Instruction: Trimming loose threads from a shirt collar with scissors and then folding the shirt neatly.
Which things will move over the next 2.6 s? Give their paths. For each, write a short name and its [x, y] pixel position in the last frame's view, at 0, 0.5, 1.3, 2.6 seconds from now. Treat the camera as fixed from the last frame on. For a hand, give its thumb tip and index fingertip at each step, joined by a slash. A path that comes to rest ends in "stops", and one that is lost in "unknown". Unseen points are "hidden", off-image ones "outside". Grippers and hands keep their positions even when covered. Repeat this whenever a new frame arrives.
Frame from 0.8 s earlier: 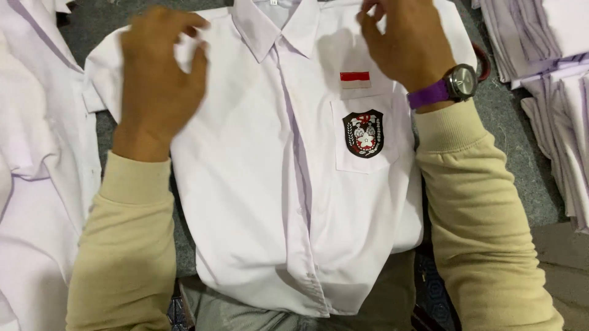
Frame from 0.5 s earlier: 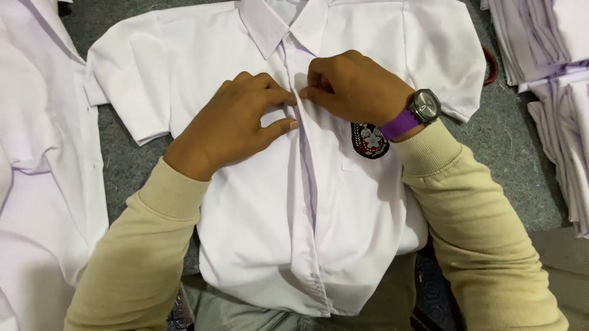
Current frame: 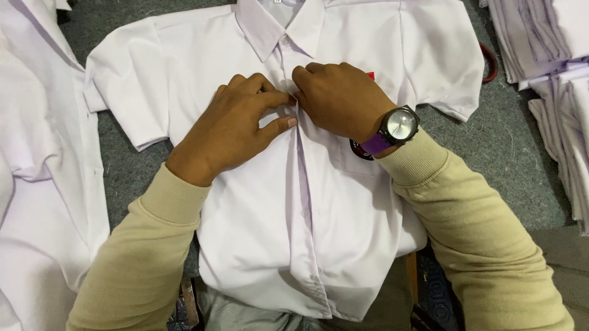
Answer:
left hand: [293, 122]/[292, 110] [295, 131]/[291, 129] [292, 132]/[289, 107] [292, 87]/[280, 85]
right hand: [307, 93]/[313, 94] [295, 108]/[317, 108] [297, 107]/[314, 106] [308, 86]/[319, 88]

